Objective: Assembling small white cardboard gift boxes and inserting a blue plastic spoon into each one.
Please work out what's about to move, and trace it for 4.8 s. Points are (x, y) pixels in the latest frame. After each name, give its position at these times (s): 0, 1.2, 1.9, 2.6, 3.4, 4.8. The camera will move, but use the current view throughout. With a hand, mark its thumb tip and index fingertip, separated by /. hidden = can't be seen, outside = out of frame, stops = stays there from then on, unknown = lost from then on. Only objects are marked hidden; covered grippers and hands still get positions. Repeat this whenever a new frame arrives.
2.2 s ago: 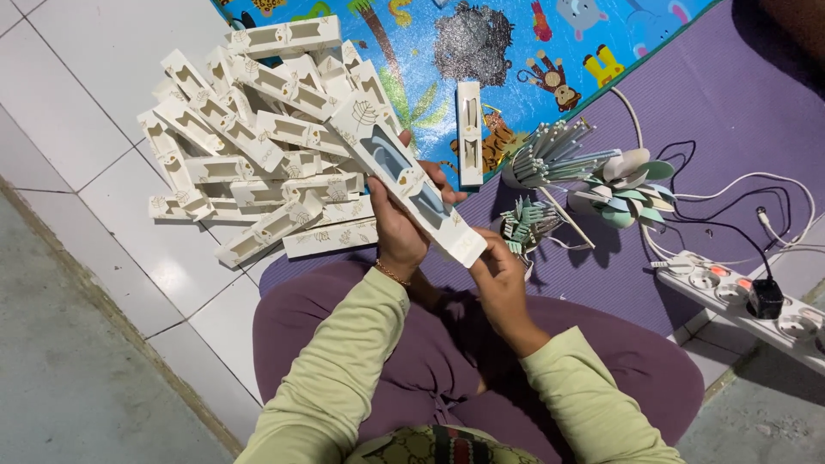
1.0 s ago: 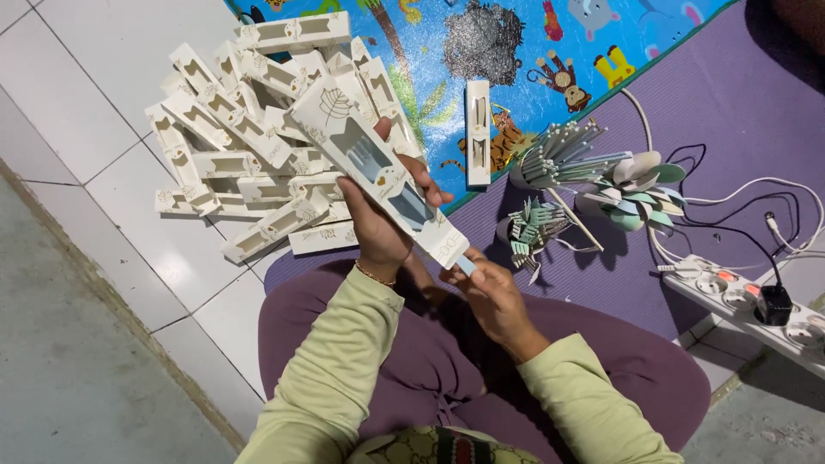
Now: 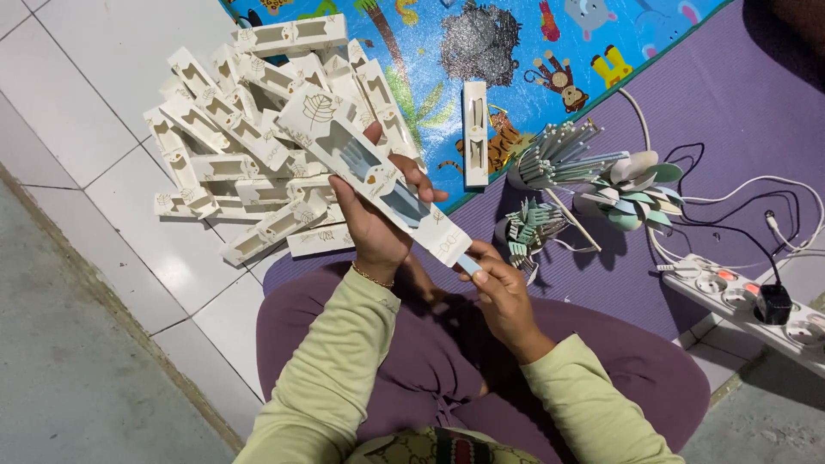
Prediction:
white cardboard window box: (375, 177) (396, 178) (316, 167) (448, 196) (428, 184) (383, 172)
blue plastic spoon and fork set: (406, 206) (449, 249) (491, 251) (495, 213) (488, 219) (532, 217)
left hand: (329, 181)/(377, 127) (351, 169)/(401, 135) (265, 171)/(301, 125) (475, 204)/(465, 172) (457, 196)/(451, 152) (343, 160)/(385, 141)
right hand: (481, 274)/(469, 282) (468, 261)/(453, 247) (499, 263)/(502, 262) (511, 237)/(509, 239) (520, 236)/(530, 258) (548, 245)/(547, 223)

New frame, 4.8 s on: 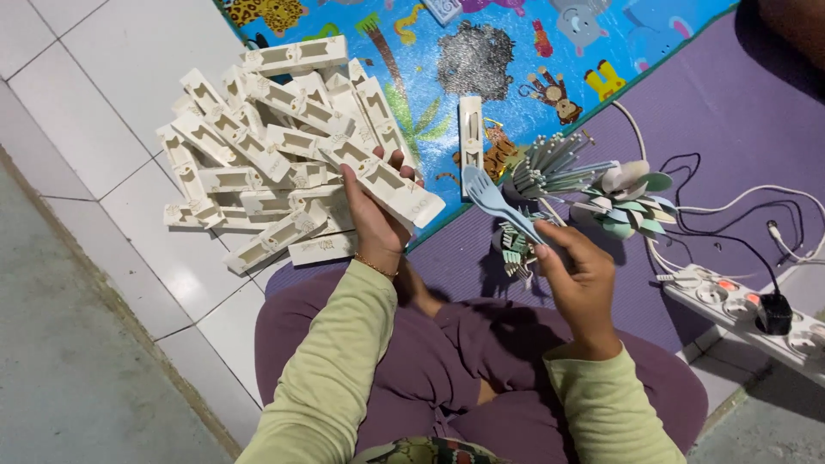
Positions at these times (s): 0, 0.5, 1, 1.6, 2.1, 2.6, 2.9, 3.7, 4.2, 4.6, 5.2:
white cardboard window box: (380, 180) (390, 180) (425, 183) (414, 174) (439, 188) (456, 198) (456, 199) (471, 205) (437, 197) (454, 211) (470, 221)
blue plastic spoon and fork set: (521, 220) (459, 238) (467, 226) (452, 215) (446, 197) (457, 200) (456, 199) (472, 204) (439, 197) (454, 209) (470, 220)
left hand: (341, 168)/(382, 150) (348, 172)/(391, 143) (384, 180)/(425, 146) (376, 170)/(413, 138) (401, 177)/(444, 150) (423, 187)/(468, 169) (422, 189)/(468, 174) (435, 194)/(457, 163) (410, 181)/(431, 149) (424, 196)/(448, 159) (439, 207)/(458, 171)
right hand: (537, 248)/(535, 226) (512, 266)/(503, 249) (489, 259)/(494, 255) (505, 267)/(496, 245) (493, 261)/(504, 243) (484, 253)/(507, 231) (485, 256)/(508, 232) (517, 257)/(505, 229) (483, 260)/(491, 229) (487, 257)/(489, 225) (489, 262)/(507, 224)

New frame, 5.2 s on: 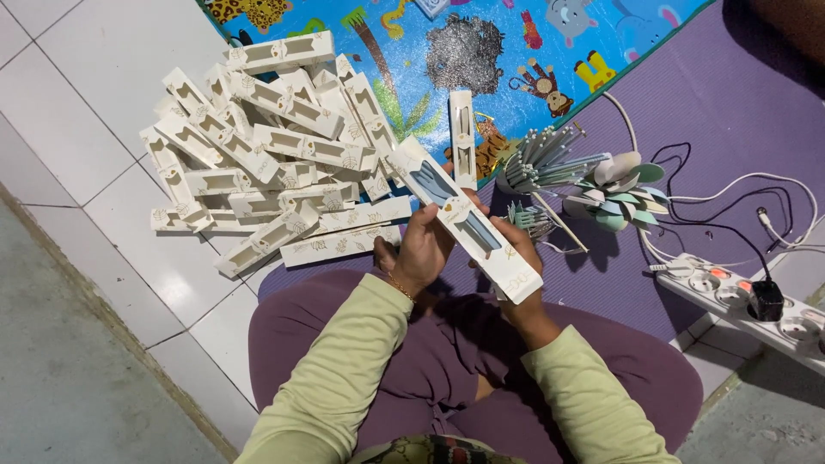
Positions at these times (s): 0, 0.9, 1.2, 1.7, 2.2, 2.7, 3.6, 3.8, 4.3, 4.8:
white cardboard window box: (463, 218) (433, 236) (435, 238) (440, 239) (439, 242) (443, 235) (468, 209) (469, 208) (450, 194) (467, 207)
blue plastic spoon and fork set: (463, 217) (433, 233) (436, 236) (440, 238) (439, 242) (443, 236) (471, 210) (473, 210) (455, 197) (478, 204)
left hand: (431, 205)/(449, 167) (401, 185)/(400, 153) (381, 171)/(403, 160) (408, 182)/(408, 178) (386, 170)/(400, 165) (382, 167)/(393, 153) (447, 202)/(447, 174) (454, 212)/(451, 172) (429, 189)/(424, 155) (400, 168)/(400, 149)
right hand: (484, 258)/(500, 219) (458, 299)/(450, 246) (465, 291)/(450, 265) (454, 286)/(446, 258) (450, 301)/(444, 261) (458, 285)/(457, 249) (489, 254)/(491, 235) (489, 257)/(494, 237) (503, 245)/(497, 235) (539, 231)/(530, 223)

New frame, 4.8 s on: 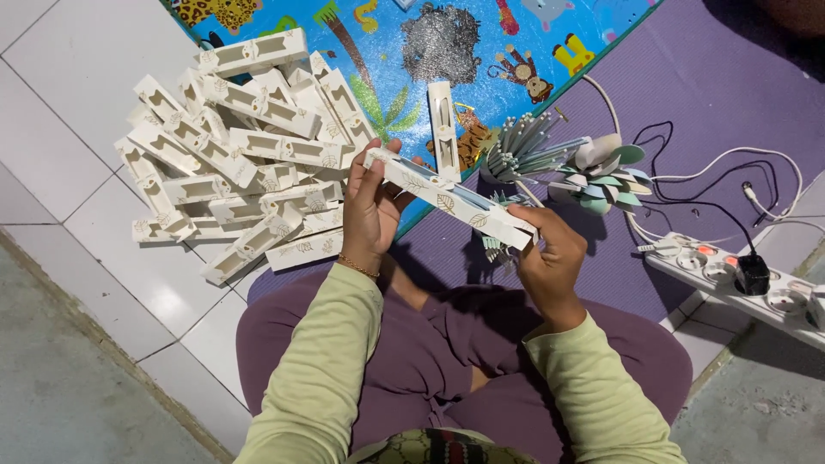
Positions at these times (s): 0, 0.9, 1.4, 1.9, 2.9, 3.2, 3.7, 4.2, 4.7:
white cardboard window box: (447, 197) (452, 194) (450, 194) (451, 195) (447, 191) (441, 188) (429, 218) (421, 221) (421, 219)
blue plastic spoon and fork set: (459, 193) (467, 191) (465, 191) (465, 192) (461, 188) (447, 185) (432, 220) (424, 222) (424, 218)
left hand: (378, 162)/(377, 142) (397, 168)/(387, 140) (396, 168)/(385, 138) (397, 168)/(385, 139) (389, 166)/(376, 136) (383, 170)/(365, 131) (373, 187)/(369, 129) stops
right hand: (521, 217)/(511, 209) (521, 217)/(510, 207) (520, 217)/(507, 207) (516, 217)/(506, 205) (521, 215)/(514, 206) (610, 184)/(600, 172) (583, 187)/(573, 176) (595, 183)/(586, 171) (567, 185)/(564, 170)

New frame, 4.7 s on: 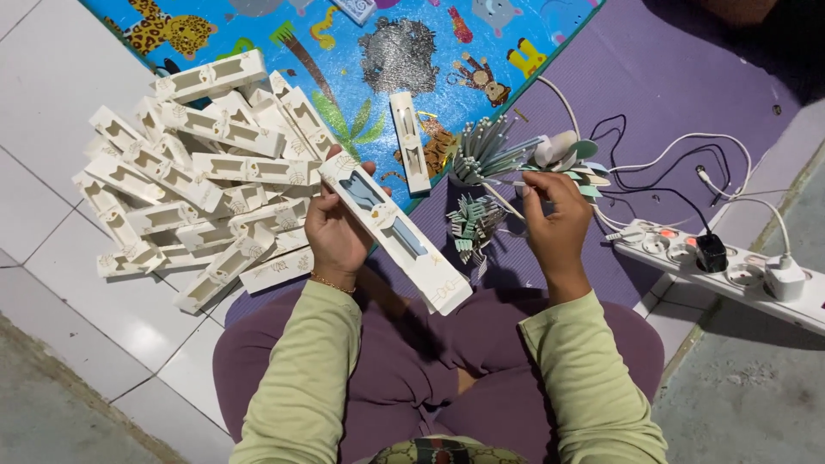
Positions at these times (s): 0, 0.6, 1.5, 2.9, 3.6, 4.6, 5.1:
white cardboard window box: (392, 229) (401, 224) (394, 242) (432, 280) (410, 219) (309, 194) (297, 192)
blue plastic spoon and fork set: (394, 228) (403, 222) (397, 243) (435, 281) (413, 217) (312, 196) (298, 191)
blue plastic chopsticks: hidden hidden (510, 176) (512, 182) (552, 177) (461, 211) (436, 235)
left hand: (336, 200)/(337, 148) (342, 200)/(338, 149) (339, 208)/(343, 150) (404, 228)/(425, 195) (350, 194)/(362, 155) (244, 186)/(254, 149) (233, 196)/(242, 164)
right hand: (528, 185)/(523, 171) (491, 189)/(491, 170) (530, 180)/(526, 174) (547, 176)/(538, 170) (520, 187)/(501, 186) (480, 229)/(463, 211) (461, 244)/(445, 231)

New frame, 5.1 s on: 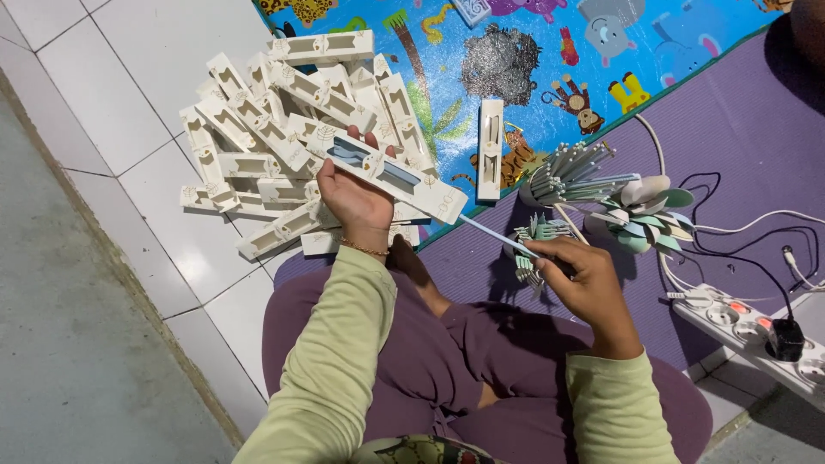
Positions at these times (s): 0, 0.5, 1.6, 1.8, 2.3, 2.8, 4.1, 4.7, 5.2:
white cardboard window box: (384, 171) (404, 178) (441, 173) (440, 176) (447, 188) (460, 199) (474, 188) (482, 192) (485, 198)
blue plastic spoon and fork set: (385, 170) (407, 179) (445, 177) (443, 179) (449, 191) (462, 202) (477, 189) (486, 194) (487, 200)
blue plastic chopsticks: (516, 245) (460, 229) (495, 225) (499, 223) (486, 227) (477, 221) (483, 203) (490, 207) (491, 212)
left hand: (328, 161)/(343, 133) (345, 160)/(366, 130) (423, 192)/(417, 122) (421, 193)/(415, 122) (427, 202)/(429, 127) (444, 213)/(455, 142) (463, 205)/(463, 139) (471, 211)/(475, 149) (478, 219)/(490, 170)
right hand: (539, 261)/(526, 244) (507, 264)/(493, 245) (547, 281)/(527, 235) (554, 275)/(533, 230) (549, 282)/(521, 244) (525, 266)/(526, 255) (526, 250)/(526, 238) (505, 266)/(506, 251) (505, 268)/(509, 253)

